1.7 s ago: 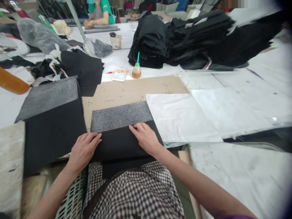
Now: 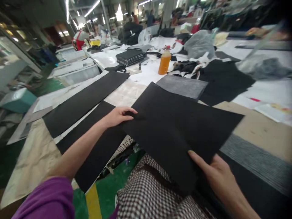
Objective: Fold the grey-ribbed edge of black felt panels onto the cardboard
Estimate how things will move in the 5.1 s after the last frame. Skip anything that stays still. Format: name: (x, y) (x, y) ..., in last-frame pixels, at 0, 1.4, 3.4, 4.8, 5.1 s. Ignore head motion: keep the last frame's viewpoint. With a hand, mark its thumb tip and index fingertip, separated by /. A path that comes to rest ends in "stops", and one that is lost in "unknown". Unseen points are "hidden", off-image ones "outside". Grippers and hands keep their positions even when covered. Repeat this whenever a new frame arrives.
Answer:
black felt panel: (180, 131) (97, 134) (157, 123) stops
black felt panel: (260, 192) (260, 192) (260, 192) outside outside
left hand: (135, 118)/(137, 113) (85, 121)/(84, 114) (192, 140)/(196, 137) outside outside
right hand: (179, 150)/(178, 145) (111, 139)/(118, 139) (255, 177)/(246, 169) outside outside

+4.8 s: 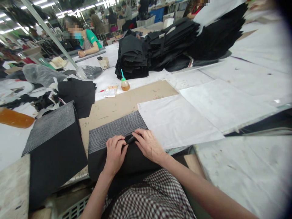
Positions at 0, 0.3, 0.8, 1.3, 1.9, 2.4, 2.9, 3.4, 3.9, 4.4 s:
black felt panel: (128, 158) (128, 160) (131, 154) (127, 150) (130, 146) (130, 155) (127, 156) (126, 158) (126, 156) (128, 155)
left hand: (126, 144)/(126, 145) (125, 146)/(126, 147) (121, 146)/(122, 137) (101, 156)/(99, 142) (120, 144)/(119, 134) (125, 139)/(127, 135) (125, 139)/(131, 135) (126, 140)/(132, 136) (126, 141)/(132, 137) (117, 143)/(122, 139)
right hand: (138, 141)/(133, 133) (134, 142)/(126, 137) (140, 138)/(139, 135) (137, 139)/(136, 135) (137, 138)/(139, 139) (142, 134)/(138, 129) (143, 130)/(140, 131) (144, 133)/(141, 133) (155, 127)/(150, 129) (141, 142)/(132, 135)

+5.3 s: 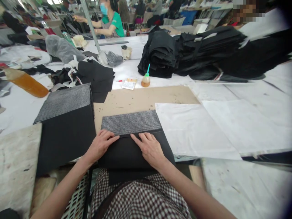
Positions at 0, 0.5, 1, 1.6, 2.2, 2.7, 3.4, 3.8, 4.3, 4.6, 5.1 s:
black felt panel: (133, 150) (138, 152) (142, 152) (143, 151) (139, 150) (135, 150) (134, 148) (132, 148) (145, 138) (139, 130) (27, 182)
left hand: (112, 140)/(119, 137) (109, 142)/(115, 137) (98, 144)/(104, 140) (94, 144)/(99, 141) (97, 148)/(103, 141) (107, 146)/(107, 142) (100, 141)/(98, 138) (98, 132)/(90, 121) (109, 157)/(107, 141) (69, 173)/(74, 161) unknown
right hand: (144, 144)/(133, 135) (124, 147)/(118, 137) (121, 146)/(111, 138) (109, 148)/(101, 140) (111, 148)/(104, 140) (157, 140)/(154, 134) (168, 148)/(165, 128) (165, 162)/(155, 158) unknown

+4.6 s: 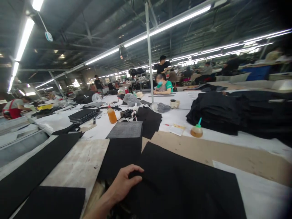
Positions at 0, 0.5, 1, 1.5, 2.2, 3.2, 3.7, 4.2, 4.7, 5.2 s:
black felt panel: (187, 189) (86, 179) outside outside outside outside (64, 194) (64, 194) hidden hidden
black felt panel: hidden outside outside outside outside outside outside outside (201, 217) (206, 216)
left hand: (139, 179)/(141, 173) (15, 212)/(19, 189) outside outside outside outside unknown

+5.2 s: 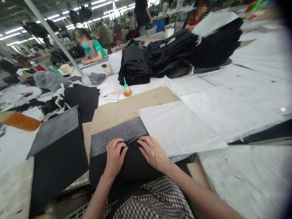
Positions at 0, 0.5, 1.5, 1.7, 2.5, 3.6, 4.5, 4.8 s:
black felt panel: (129, 161) (126, 156) (116, 156) (117, 154) (130, 157) (128, 160) (120, 163) (119, 163)
left hand: (125, 146)/(125, 146) (123, 148)/(126, 147) (73, 161)/(75, 155) (99, 149)/(99, 142) (132, 139)/(134, 136) (131, 142)/(136, 139) (112, 151)/(118, 147) (102, 154)/(108, 150)
right hand: (141, 147)/(137, 141) (131, 148)/(126, 145) (137, 141)/(137, 141) (135, 142)/(137, 143) (145, 133)/(143, 133) (146, 138)/(139, 133) (131, 148)/(123, 142) (125, 153)/(116, 147)

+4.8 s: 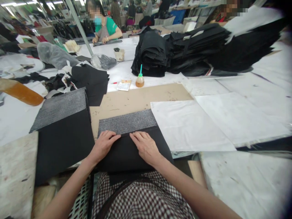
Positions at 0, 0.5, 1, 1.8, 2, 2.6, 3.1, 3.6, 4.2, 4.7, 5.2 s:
black felt panel: (132, 151) (129, 152) (128, 154) (131, 156) (131, 153) (136, 156) (131, 156) (88, 185) outside outside outside
left hand: (115, 140)/(120, 137) (104, 145)/(112, 140) (94, 145)/(99, 142) (100, 149)/(105, 142) (105, 150)/(108, 143) (106, 150)/(104, 148) (96, 134)/(88, 126) outside/(18, 209) unknown
right hand: (138, 143)/(130, 135) (130, 141)/(123, 136) (114, 146)/(106, 140) (114, 147)/(107, 142) (132, 144)/(124, 137) (163, 135)/(159, 124) (151, 154)/(150, 152) (123, 169)/(126, 158) outside outside outside

